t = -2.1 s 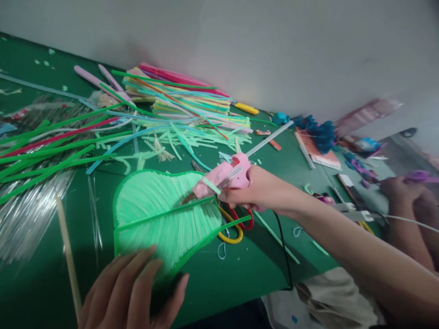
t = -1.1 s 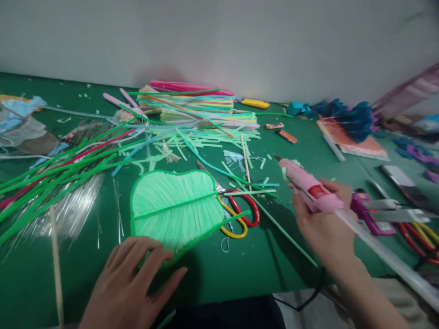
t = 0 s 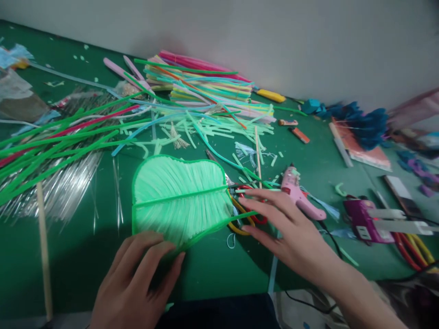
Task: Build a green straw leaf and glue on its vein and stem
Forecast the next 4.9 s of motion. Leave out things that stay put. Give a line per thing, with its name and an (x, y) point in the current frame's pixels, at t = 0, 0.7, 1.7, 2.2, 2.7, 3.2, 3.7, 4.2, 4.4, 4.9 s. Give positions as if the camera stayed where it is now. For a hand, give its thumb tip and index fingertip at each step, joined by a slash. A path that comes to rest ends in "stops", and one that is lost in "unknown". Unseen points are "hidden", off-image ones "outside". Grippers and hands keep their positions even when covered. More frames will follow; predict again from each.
pink hot glue gun: (295, 192) (295, 192) (295, 192) (310, 182) (343, 237) (260, 237) (249, 233) (254, 232) (257, 232) (262, 231)
green pipe cleaner leaf edging: (223, 224) (209, 222) (218, 214) stops
left hand: (178, 253)/(175, 248) (180, 251)/(177, 247) (180, 247)/(181, 240) stops
right hand: (252, 223)/(242, 203) (228, 209)/(224, 208) (310, 197)/(314, 183) (308, 196)/(311, 182) (296, 238)/(295, 238) (253, 246)/(266, 248) (253, 242)/(266, 244) (257, 240)/(269, 242) (256, 238)/(270, 242) (260, 239)/(273, 241)

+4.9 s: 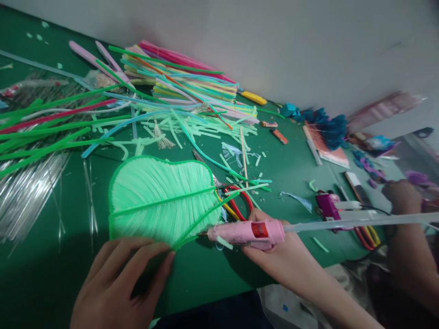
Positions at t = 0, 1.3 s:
pink hot glue gun: (250, 233) (262, 231)
right hand: (248, 238)/(259, 240) (256, 236)/(265, 237)

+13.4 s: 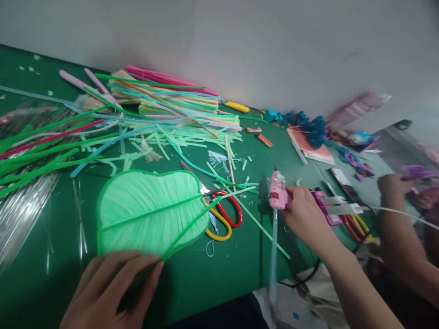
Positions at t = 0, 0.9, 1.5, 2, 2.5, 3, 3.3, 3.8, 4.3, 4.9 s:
green pipe cleaner leaf edging: hidden (199, 230) (204, 238) (203, 239) (203, 237) (203, 233) stops
right hand: (282, 204)/(281, 192) (219, 222)/(213, 223) (214, 222)/(221, 217) (215, 218)/(217, 206) (212, 215)/(215, 207) (210, 211)/(210, 204) (208, 209)/(207, 201) (204, 207)/(205, 192) (208, 205)/(203, 201) (217, 196)/(209, 197)

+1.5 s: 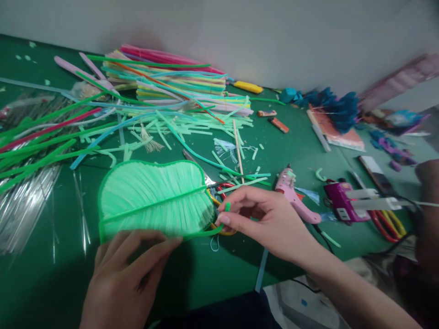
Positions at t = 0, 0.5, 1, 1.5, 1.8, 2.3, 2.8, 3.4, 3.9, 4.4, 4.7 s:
right hand: (216, 218)/(224, 213) (218, 214)/(221, 200) (216, 209)/(219, 200) (213, 205)/(214, 197) (211, 202)/(210, 194) (208, 200)/(208, 184) (212, 198)/(206, 194) (221, 189)/(212, 190) (270, 188)/(264, 199) (330, 214)/(322, 243) (236, 235)/(234, 217)

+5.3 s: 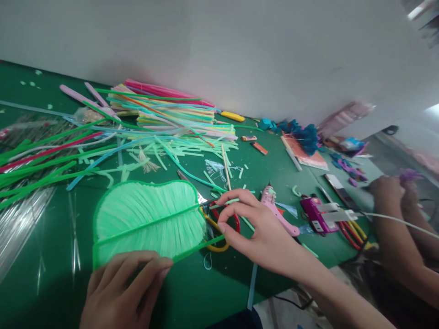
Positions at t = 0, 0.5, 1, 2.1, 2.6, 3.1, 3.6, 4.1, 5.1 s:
left hand: (164, 277)/(167, 260) (164, 278)/(167, 261) (162, 278)/(166, 262) (161, 279)/(168, 263) (161, 279)/(168, 264) (162, 275)/(170, 265) (162, 276)/(170, 264) (168, 272)/(181, 258) (179, 255)/(191, 246)
right hand: (222, 222)/(223, 229) (296, 161)/(298, 184) (252, 239)/(251, 234) (224, 248)/(233, 237) (206, 247)/(216, 217) (203, 242)/(206, 209) (202, 241)/(200, 210) (202, 241)/(199, 211) (203, 243)/(203, 209)

